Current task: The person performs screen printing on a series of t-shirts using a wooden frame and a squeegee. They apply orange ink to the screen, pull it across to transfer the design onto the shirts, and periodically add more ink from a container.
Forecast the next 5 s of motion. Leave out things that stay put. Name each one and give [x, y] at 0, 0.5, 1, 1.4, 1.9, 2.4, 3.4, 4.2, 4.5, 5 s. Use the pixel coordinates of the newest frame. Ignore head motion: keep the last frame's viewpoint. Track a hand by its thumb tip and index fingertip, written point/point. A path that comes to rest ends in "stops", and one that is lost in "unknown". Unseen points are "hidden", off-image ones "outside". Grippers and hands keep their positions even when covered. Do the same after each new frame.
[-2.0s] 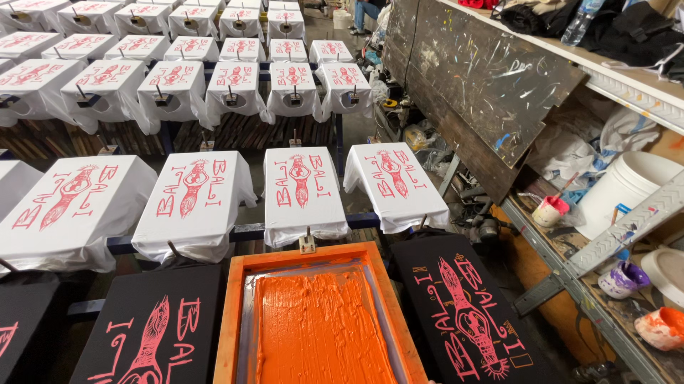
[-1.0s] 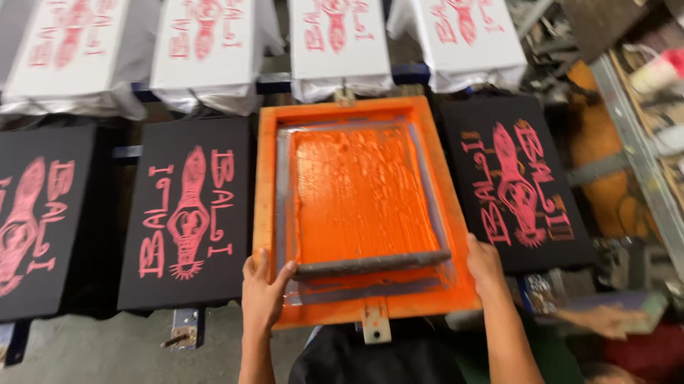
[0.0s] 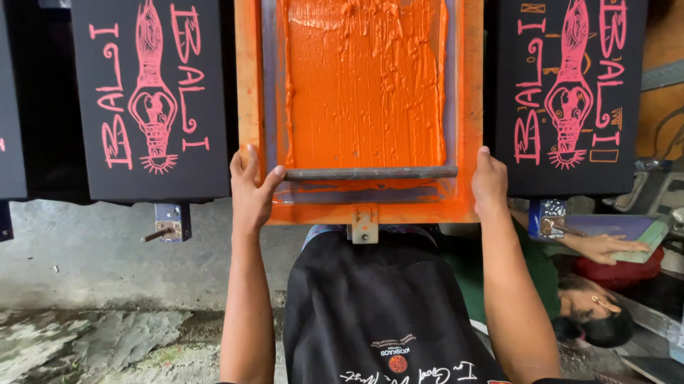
wooden screen printing frame: [361, 80] [359, 71] [364, 60] [364, 60] [364, 60] [364, 60] [364, 60] [363, 68] [366, 89] [360, 84]
gray squeegee: [370, 173] [367, 168] [372, 48] outside [376, 166] [374, 81] [377, 170] [375, 176] [385, 172] [381, 177]
left hand: [286, 168]/[255, 147] [292, 165]/[247, 137] [296, 53]/[301, 36] outside [312, 175]/[315, 161] [299, 87]/[307, 72] [310, 184]/[314, 170] [363, 226]/[354, 245] [369, 244]/[368, 261] [368, 240]/[364, 257]
right hand: [484, 150]/[468, 161] [464, 162]/[473, 136] [414, 60]/[452, 30] outside [421, 166]/[445, 158] [419, 88]/[446, 69] [417, 173]/[444, 169] [378, 190]/[377, 175] [374, 181]/[367, 168] [375, 187]/[369, 178]

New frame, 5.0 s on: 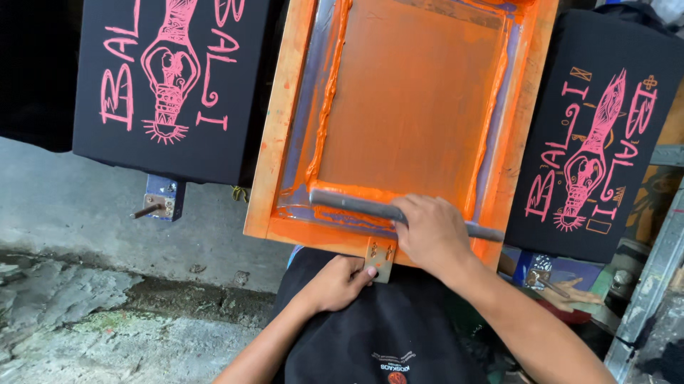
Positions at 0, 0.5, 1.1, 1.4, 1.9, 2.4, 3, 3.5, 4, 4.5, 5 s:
wooden screen printing frame: [402, 109] [395, 116] [404, 104] [406, 117] [385, 107] [384, 94] [378, 80] [378, 88] stops
gray squeegee: [406, 214] outside [387, 203] [396, 215] [381, 219] [372, 192] [359, 196] [360, 196] [373, 148] [406, 46] outside
left hand: [374, 270]/[366, 286] [369, 270]/[346, 283] [297, 181]/[265, 152] [312, 193]/[280, 149] [283, 205]/[249, 157] [268, 170]/[242, 133] [274, 177]/[247, 134] [281, 186]/[251, 136] [294, 139]/[307, 121] [323, 51]/[330, 33] outside
right hand: [398, 223]/[394, 212] [432, 14]/[428, 5] [381, 213]/[376, 196] [501, 204]/[492, 214] [508, 202]/[496, 222] [497, 192]/[479, 211] [475, 191]/[465, 192] [470, 192]/[467, 193] [418, 172]/[444, 153] [457, 71]/[486, 54] outside

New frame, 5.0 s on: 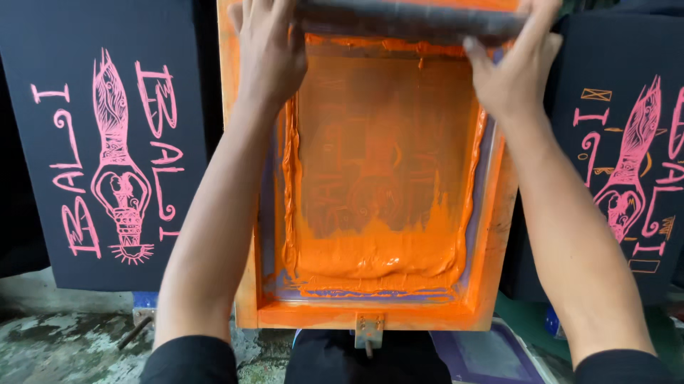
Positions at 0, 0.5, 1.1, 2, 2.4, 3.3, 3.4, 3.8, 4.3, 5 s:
wooden screen printing frame: [376, 171] [376, 171] [378, 159] [379, 189] [375, 187] [373, 182] stops
gray squeegee: [406, 19] [381, 280] [390, 248] [412, 218] [420, 63] [389, 264] [391, 262] [349, 283] [344, 249] [344, 249]
left hand: [301, 43]/[305, 24] [307, 305]/[312, 303] [365, 335]/[358, 351] [370, 371]/outside [369, 359]/[347, 382] outside/[347, 380] outside outside outside outside
right hand: [465, 58]/[537, 13] [438, 303]/[464, 304] [392, 315]/[386, 295] [394, 280]/[387, 270] [400, 104]/[393, 96] [383, 354]/[370, 335] [384, 356]/[371, 333] outside outside outside

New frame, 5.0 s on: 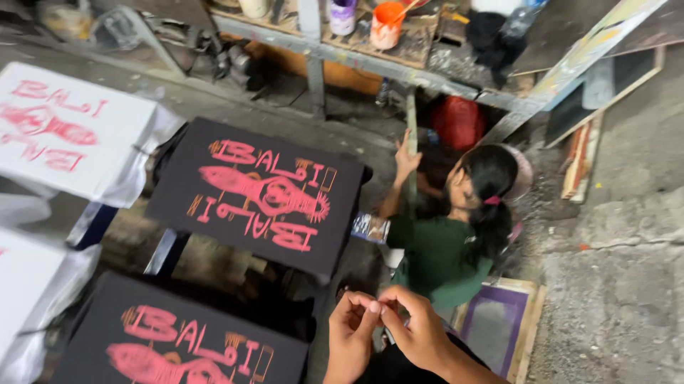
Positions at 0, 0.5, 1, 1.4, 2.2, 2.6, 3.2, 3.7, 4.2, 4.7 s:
cup of orange ink: [387, 26] [387, 26] [387, 26] [385, 20] [359, 18] [292, 97] outside outside outside outside
wooden stirring stick: [409, 7] [409, 7] [409, 7] outside outside [318, 63] outside hidden hidden outside
left hand: [376, 306]/[374, 312] [371, 132]/[372, 134] [370, 71]/[370, 67] [388, 50]/[368, 27] [369, 53]/[343, 35] [324, 135]/[273, 121] outside outside outside outside
right hand: [378, 308]/[379, 311] [375, 152]/[374, 147] [379, 87]/[382, 82] [399, 57]/[405, 38] [394, 80]/[396, 72] outside/[370, 45] outside outside outside outside

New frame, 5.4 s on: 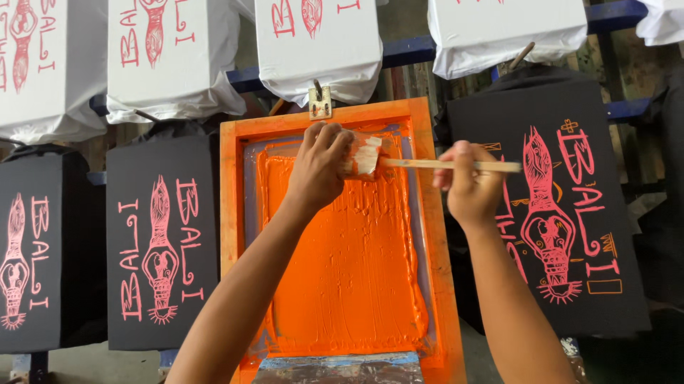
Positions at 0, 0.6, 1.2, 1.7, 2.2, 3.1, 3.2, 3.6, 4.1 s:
cup of orange ink: [359, 156] [308, 160] [254, 168] [258, 167] [314, 162] [308, 149] [307, 151] [294, 166] [271, 171]
wooden stirring stick: [449, 164] [389, 155] [329, 164] [331, 164] [413, 163] [453, 162] [442, 164] [407, 178] [381, 172]
left hand: [333, 171]/[351, 138] [287, 175]/[297, 151] [246, 190]/[240, 160] [245, 189]/[246, 158] [296, 177]/[304, 145] [285, 178]/[292, 137] [281, 183]/[282, 138] [281, 204]/[266, 157] [255, 198]/[250, 160]
right hand: [461, 144]/[441, 163] [400, 137]/[387, 156] [336, 144]/[327, 163] [339, 145]/[331, 165] [426, 143]/[410, 163] [489, 145]/[465, 165] [478, 146]/[454, 165] [451, 171]/[429, 182] [408, 155]/[393, 171]

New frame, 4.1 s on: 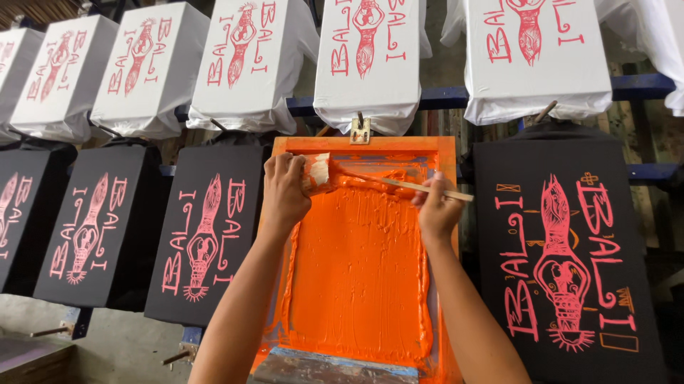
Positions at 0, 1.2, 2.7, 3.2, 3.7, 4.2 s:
cup of orange ink: [316, 173] [287, 178] [329, 177] [331, 177] [335, 177] [329, 173]
wooden stirring stick: [411, 186] [386, 186] [424, 189] [439, 207] [435, 194] [446, 208]
left hand: [299, 194]/[302, 161] [274, 201]/[269, 171] [318, 196]/[318, 173] [316, 197]/[317, 173] [319, 198]/[324, 176] [312, 196]/[308, 168]
right hand: [438, 173]/[422, 186] [407, 178]/[397, 189] [442, 179]/[430, 191] [455, 199]/[438, 207] [450, 184]/[438, 195] [476, 205]/[458, 212]

